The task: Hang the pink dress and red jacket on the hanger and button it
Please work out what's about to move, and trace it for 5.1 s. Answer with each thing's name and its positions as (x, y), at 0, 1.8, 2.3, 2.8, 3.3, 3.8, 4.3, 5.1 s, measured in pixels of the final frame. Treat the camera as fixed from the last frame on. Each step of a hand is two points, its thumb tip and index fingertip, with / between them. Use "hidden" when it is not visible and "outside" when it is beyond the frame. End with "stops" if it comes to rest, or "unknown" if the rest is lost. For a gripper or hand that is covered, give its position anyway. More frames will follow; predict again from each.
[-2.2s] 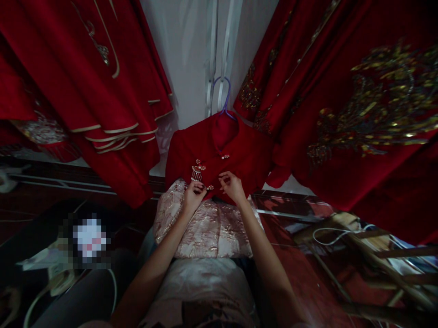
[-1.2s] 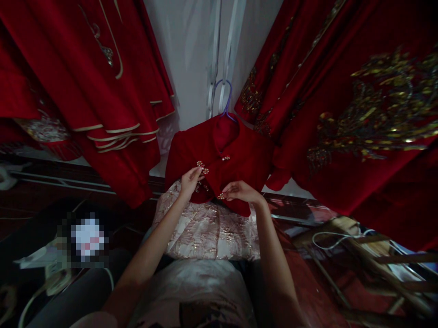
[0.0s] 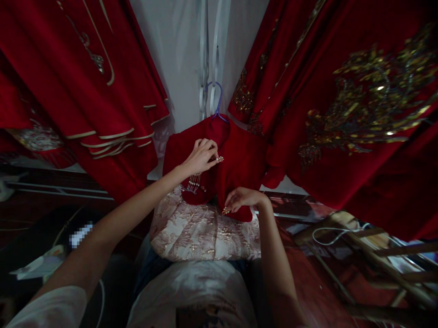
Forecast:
red jacket: (216, 164) (212, 165) (201, 146) (203, 146) (162, 182) stops
pink brocade dress: (205, 231) (205, 231) (205, 231) (205, 231) (206, 208) (208, 209) (208, 217) (208, 214)
left hand: (219, 161)/(217, 158) (200, 155)/(199, 157) unknown
right hand: (229, 209)/(224, 207) (207, 142)/(218, 138) (242, 133)/(252, 134) (250, 135)/(259, 143) (261, 146)/(259, 144) (269, 151)/(268, 151) (243, 164)/(242, 164) (278, 151)/(277, 151)

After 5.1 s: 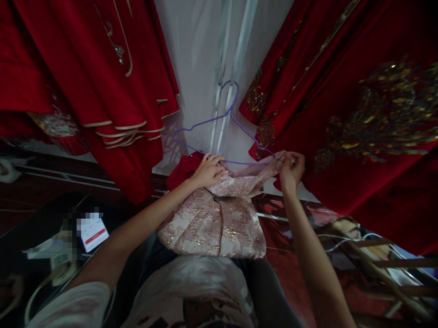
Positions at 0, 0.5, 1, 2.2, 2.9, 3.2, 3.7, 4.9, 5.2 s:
red jacket: (183, 170) (183, 170) (183, 170) (181, 179) (183, 153) (200, 161) (204, 159) (221, 148) (227, 151)
pink brocade dress: (215, 211) (214, 210) (215, 205) (217, 204) (219, 207) (218, 214) (214, 229) stops
left hand: (226, 173)/(224, 174) (222, 162)/(222, 163) (169, 141)/(172, 143) (186, 155)/(181, 153) (192, 108)/(185, 114) (236, 157)/(224, 160) (206, 124)/(208, 124) (206, 134)/(202, 127) (208, 137)/(204, 131)
right hand: (290, 155)/(288, 154) (258, 139)/(257, 139) (263, 135)/(264, 137) (261, 137)/(261, 139) (260, 139)/(263, 144) (261, 137)/(265, 146) (223, 136)/(225, 136) (297, 143)/(290, 135) (282, 158)/(278, 153)

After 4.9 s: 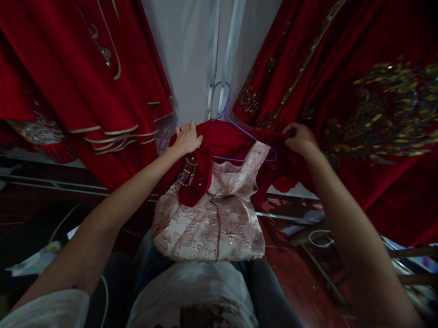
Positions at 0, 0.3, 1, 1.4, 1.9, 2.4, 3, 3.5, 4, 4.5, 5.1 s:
red jacket: (216, 150) (221, 153) (216, 164) (213, 166) (213, 167) (214, 167) (214, 168) (216, 167) (216, 166) (216, 164) (215, 162)
left hand: (200, 136)/(196, 129) (203, 139)/(198, 133) (203, 142)/(197, 127) (203, 155)/(201, 156) (207, 158)/(206, 156) (210, 172)/(210, 168) (218, 170)/(217, 168) (219, 168)/(217, 169) (219, 166)/(220, 165) (223, 173)/(225, 165) (203, 175)/(199, 169)
right hand: (290, 142)/(284, 135) (277, 158)/(272, 153) (221, 163)/(223, 158) (221, 162)/(231, 156) (218, 168)/(220, 159) (218, 170)/(216, 164) (220, 165)/(218, 160) (222, 166)/(220, 156) (220, 176)/(228, 152) (235, 188)/(239, 185) (211, 162)/(211, 161)

